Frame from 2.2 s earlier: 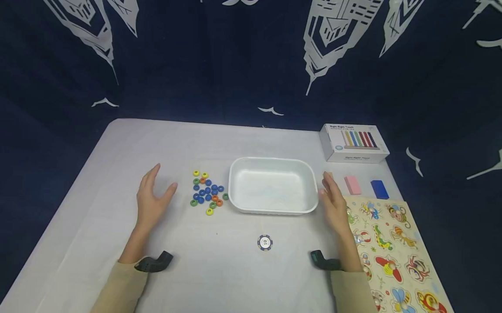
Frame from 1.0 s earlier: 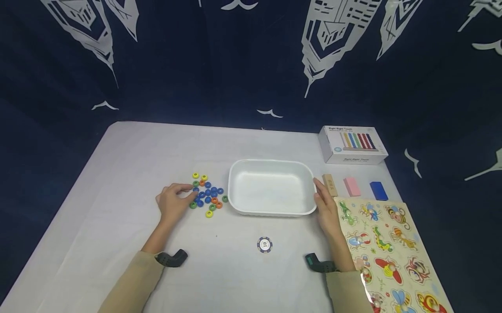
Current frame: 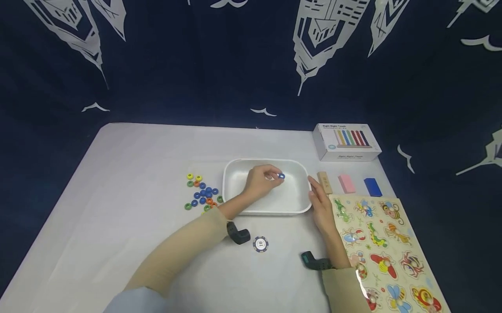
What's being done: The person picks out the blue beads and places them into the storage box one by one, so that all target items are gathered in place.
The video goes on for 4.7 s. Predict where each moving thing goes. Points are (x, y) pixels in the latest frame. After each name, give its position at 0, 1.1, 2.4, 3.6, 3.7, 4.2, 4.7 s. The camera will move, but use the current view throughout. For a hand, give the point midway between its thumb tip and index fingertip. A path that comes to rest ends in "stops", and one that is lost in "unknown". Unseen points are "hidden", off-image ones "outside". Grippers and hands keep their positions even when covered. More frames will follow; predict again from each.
blue bead: (282, 176) (292, 193) stops
blue bead: (195, 203) (195, 203) (194, 202) (286, 188) stops
left hand: (287, 176) (276, 184) (199, 203) (291, 189) (291, 190) (283, 188) (198, 193)

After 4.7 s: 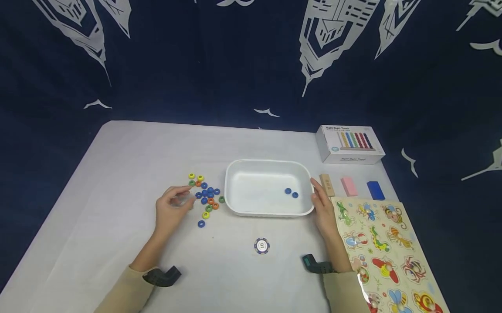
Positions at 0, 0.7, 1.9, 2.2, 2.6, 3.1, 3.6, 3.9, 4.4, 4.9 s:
blue bead: (198, 196) (198, 195) (282, 190) (284, 189) (286, 191) stops
blue bead: (204, 201) (204, 201) (204, 201) (204, 201) (204, 201) (204, 201) (204, 201) (205, 200) (202, 193) (269, 175)
left hand: (200, 193) (203, 193) (288, 189) (290, 191) (293, 190) (236, 190) (202, 192) (210, 198) (211, 193) (276, 177)

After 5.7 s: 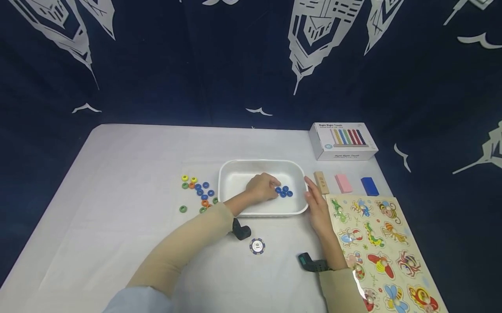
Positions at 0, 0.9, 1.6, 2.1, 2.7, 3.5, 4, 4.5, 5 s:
blue bead: (200, 192) (200, 192) (200, 193) (218, 172) (273, 179) (279, 185) stops
left hand: (283, 189) (197, 185) (206, 193) (225, 174) (280, 179) (264, 179) (198, 188) (206, 195) (209, 197)

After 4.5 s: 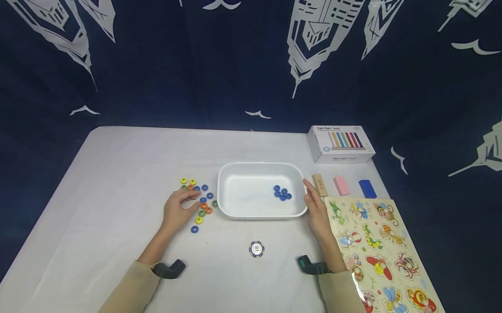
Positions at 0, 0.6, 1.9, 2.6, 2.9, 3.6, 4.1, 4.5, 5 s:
blue bead: (203, 200) (203, 199) (273, 189) stops
blue bead: (197, 189) (197, 189) (197, 189) (197, 189) (197, 189) (197, 189) (201, 176) (257, 171) (270, 186)
left hand: (205, 197) (208, 200) (278, 190) (231, 186) (195, 186) (202, 187) (210, 177) (262, 171) (276, 185)

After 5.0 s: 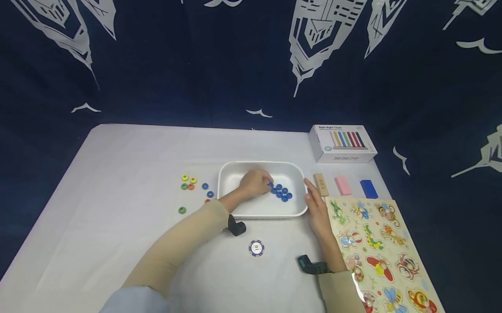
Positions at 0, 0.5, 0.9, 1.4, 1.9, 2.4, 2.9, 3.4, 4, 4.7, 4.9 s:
blue bead: (205, 186) (205, 186) (205, 186) (205, 186) (205, 186) (208, 170) (265, 184) (270, 190) stops
left hand: (277, 184) (268, 182) (208, 178) (207, 181) (211, 184) (217, 171) (270, 184) (275, 189) (208, 183) (217, 191) (218, 191)

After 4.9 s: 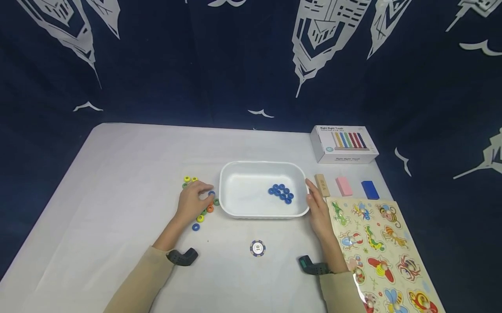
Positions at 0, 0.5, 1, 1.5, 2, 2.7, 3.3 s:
blue bead: (211, 194) (210, 183) (262, 178) (270, 185) stops
left hand: (219, 191) (220, 183) (269, 178) (277, 185) (240, 199) (201, 218) (202, 222)

